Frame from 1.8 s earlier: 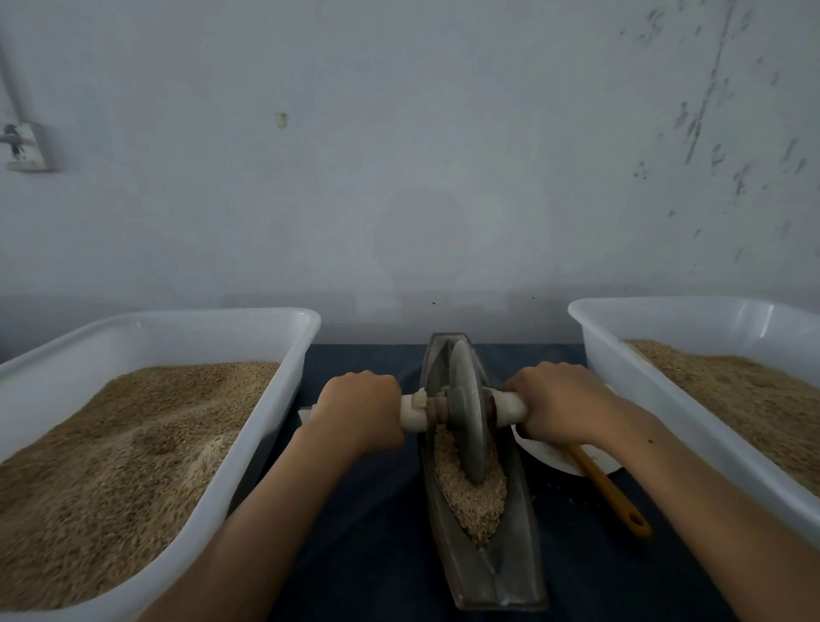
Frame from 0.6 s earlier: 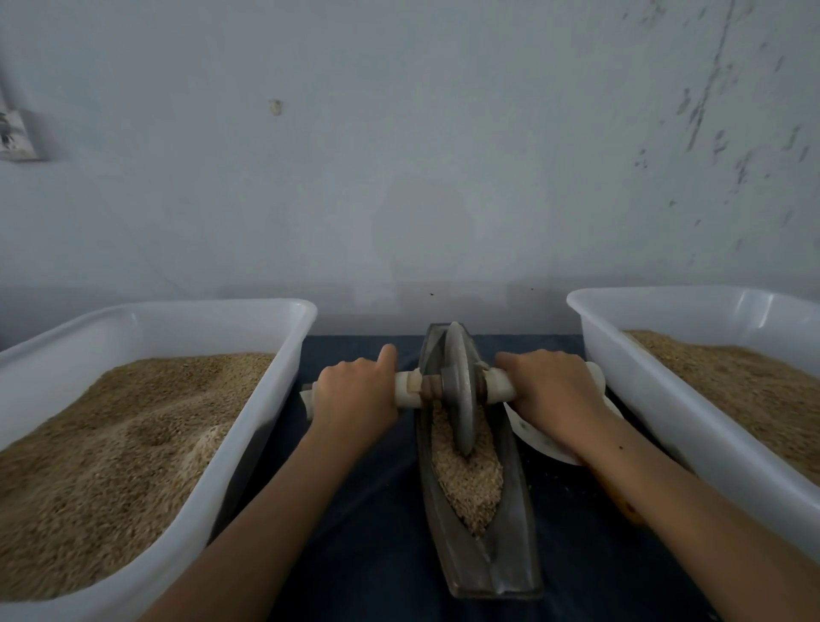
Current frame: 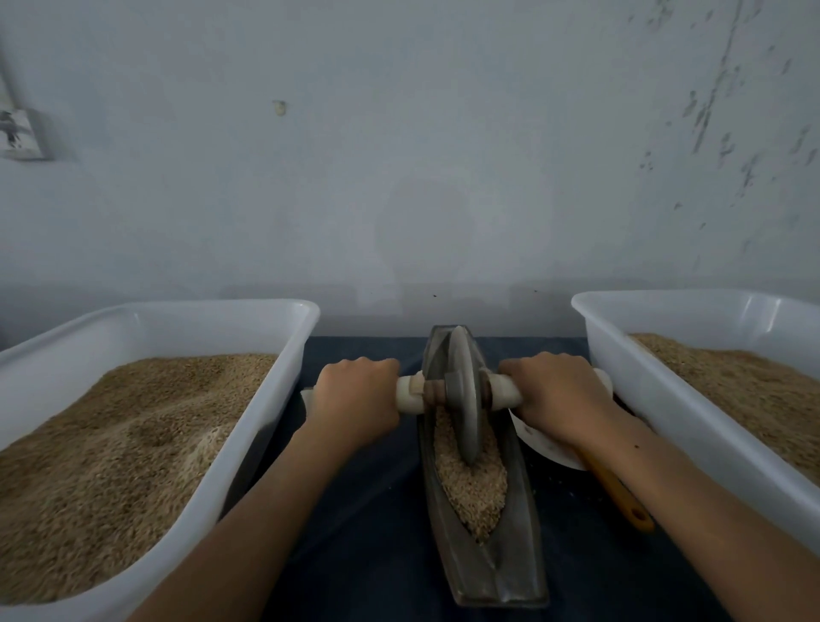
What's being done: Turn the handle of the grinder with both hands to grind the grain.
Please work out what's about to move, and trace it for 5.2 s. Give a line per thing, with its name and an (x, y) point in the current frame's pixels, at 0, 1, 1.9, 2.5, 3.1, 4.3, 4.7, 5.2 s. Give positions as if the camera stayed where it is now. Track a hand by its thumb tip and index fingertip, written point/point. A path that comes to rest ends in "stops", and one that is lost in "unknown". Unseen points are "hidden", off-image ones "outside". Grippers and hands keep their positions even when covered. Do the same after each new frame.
left hand: (401, 394)/(391, 379) (400, 392)/(392, 378) (397, 403)/(389, 389) (400, 387)/(391, 377) (397, 389)/(390, 379) (393, 424)/(382, 405) (402, 388)/(393, 377) (395, 411)/(386, 398)
right hand: (505, 387)/(504, 387) (508, 391)/(505, 388) (513, 405)/(502, 399) (506, 385)/(507, 385) (502, 382)/(501, 379) (512, 411)/(501, 398) (505, 386)/(505, 385) (511, 410)/(499, 402)

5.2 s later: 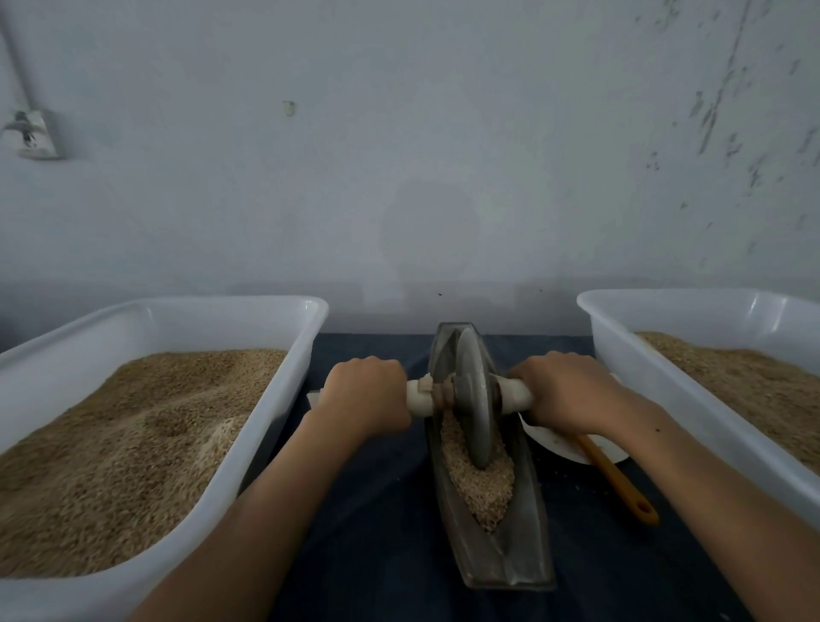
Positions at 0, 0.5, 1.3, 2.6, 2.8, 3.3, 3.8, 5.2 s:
left hand: (403, 405)/(394, 392) (404, 403)/(396, 390) (401, 407)/(391, 396) (411, 385)/(403, 376) (401, 408)/(393, 396) (405, 385)/(399, 376) (400, 403)/(394, 389) (399, 409)/(393, 391)
right hand: (517, 405)/(506, 397) (517, 398)/(506, 391) (519, 398)/(507, 389) (510, 377)/(514, 376) (514, 388)/(508, 383) (511, 377)/(511, 374) (521, 405)/(511, 396) (522, 400)/(514, 395)

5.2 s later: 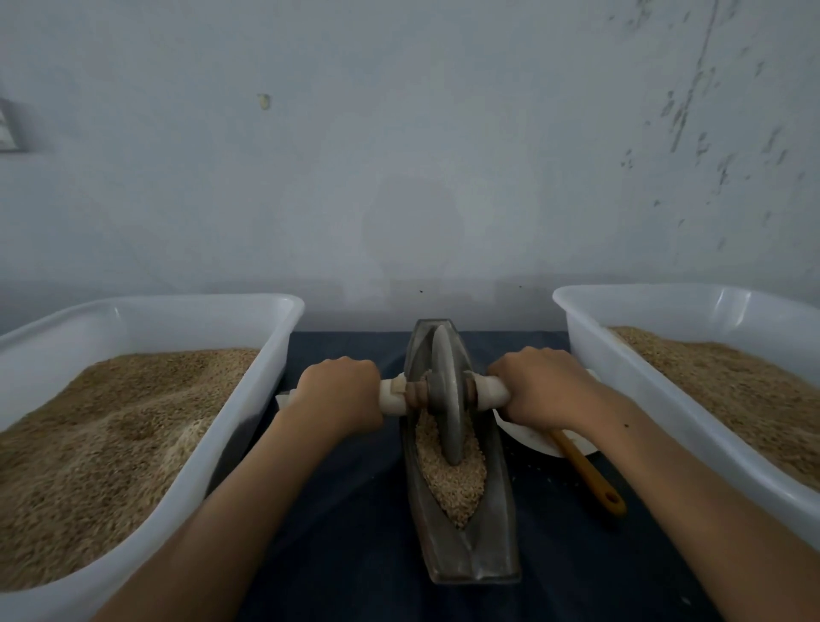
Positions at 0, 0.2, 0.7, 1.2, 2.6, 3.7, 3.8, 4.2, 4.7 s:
left hand: (375, 407)/(369, 389) (377, 396)/(372, 381) (375, 405)/(368, 393) (385, 376)/(375, 364) (384, 380)/(374, 367) (376, 406)/(372, 392) (376, 404)/(370, 391) (385, 378)/(377, 365) (380, 390)/(374, 377)
right hand: (497, 396)/(490, 391) (492, 386)/(487, 382) (498, 400)/(491, 396) (490, 375)/(490, 370) (487, 374)/(482, 368) (493, 393)/(485, 389) (492, 397)/(486, 393) (488, 375)/(489, 373) (490, 385)/(488, 383)

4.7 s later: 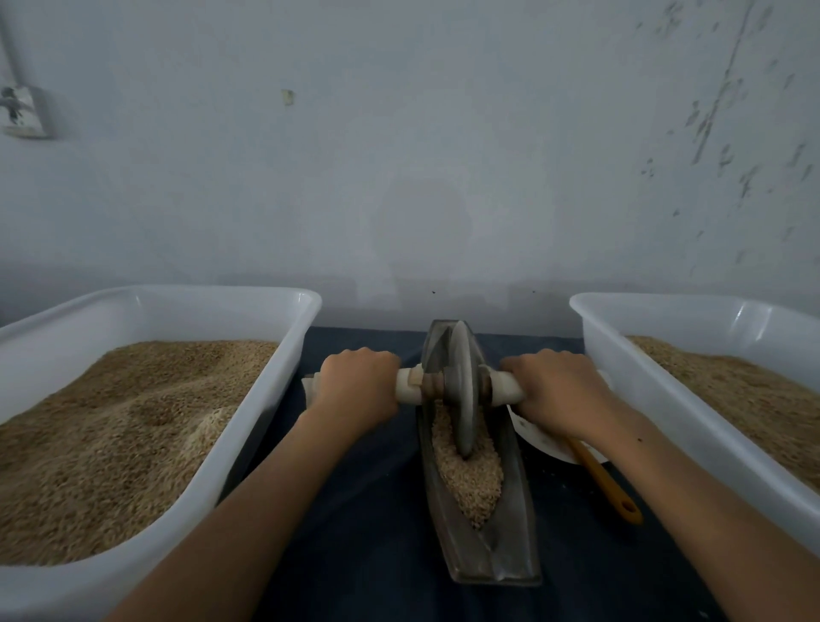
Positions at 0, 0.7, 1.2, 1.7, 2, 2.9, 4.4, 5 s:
left hand: (396, 388)/(390, 374) (394, 395)/(388, 381) (391, 396)/(385, 383) (397, 383)/(389, 375) (392, 406)/(384, 391) (391, 395)/(387, 381) (392, 386)/(387, 376) (388, 394)/(383, 381)
right hand: (506, 388)/(504, 385) (508, 394)/(506, 390) (507, 394)/(503, 390) (503, 373)/(501, 365) (506, 397)/(500, 389) (505, 389)/(504, 386) (506, 393)/(503, 388) (506, 404)/(501, 397)

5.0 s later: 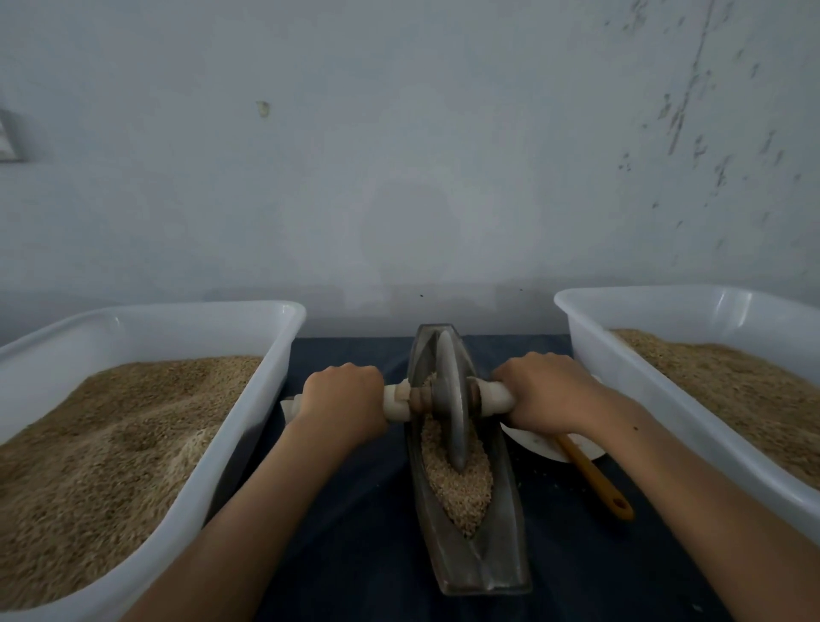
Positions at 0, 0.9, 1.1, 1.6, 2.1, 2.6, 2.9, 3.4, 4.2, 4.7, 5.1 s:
left hand: (377, 403)/(371, 391) (380, 404)/(375, 390) (387, 383)/(380, 370) (377, 413)/(373, 397) (379, 411)/(373, 398) (385, 387)/(376, 379) (375, 424)/(370, 403) (385, 389)/(377, 378) (382, 395)/(374, 386) (385, 386)/(376, 380) (379, 408)/(373, 396)
right hand: (495, 406)/(490, 400) (493, 402)/(488, 396) (488, 381)/(491, 379) (490, 398)/(487, 388) (493, 395)/(488, 385) (491, 377)/(492, 372) (507, 404)/(483, 389) (502, 381)/(493, 373) (502, 386)/(492, 377) (500, 381)/(495, 376) (509, 411)/(489, 396)

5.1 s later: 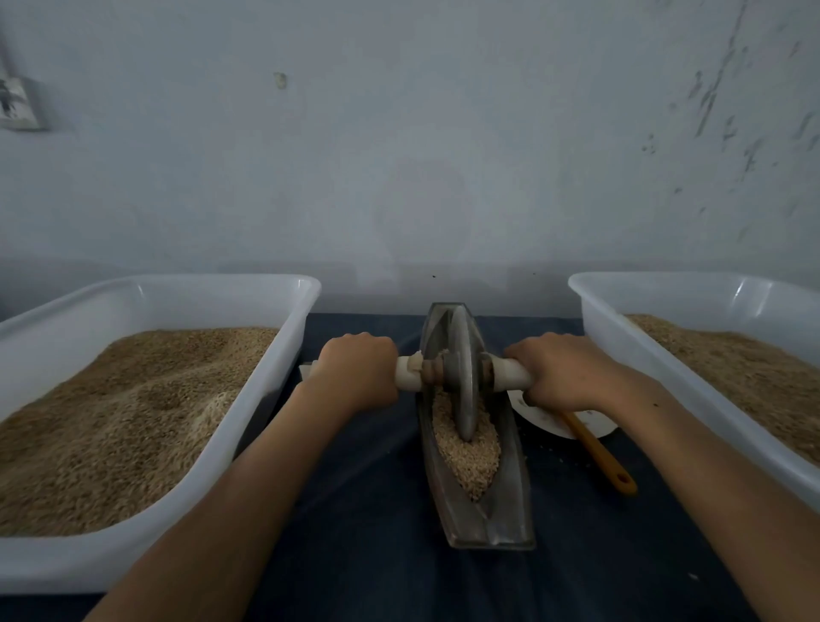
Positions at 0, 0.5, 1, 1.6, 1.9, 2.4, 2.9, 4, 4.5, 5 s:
left hand: (391, 380)/(385, 368) (396, 365)/(387, 357) (394, 363)/(388, 352) (389, 381)/(381, 366) (393, 365)/(387, 354) (389, 373)/(383, 362) (389, 379)/(382, 368) (391, 367)/(387, 357) (390, 393)/(383, 374) (394, 365)/(388, 354)
right hand: (518, 388)/(499, 373) (513, 362)/(509, 358) (507, 357)/(504, 354) (509, 374)/(500, 365) (506, 355)/(498, 345) (508, 370)/(502, 365) (511, 375)/(503, 371) (506, 360)/(501, 357) (510, 389)/(494, 372) (505, 360)/(498, 356)

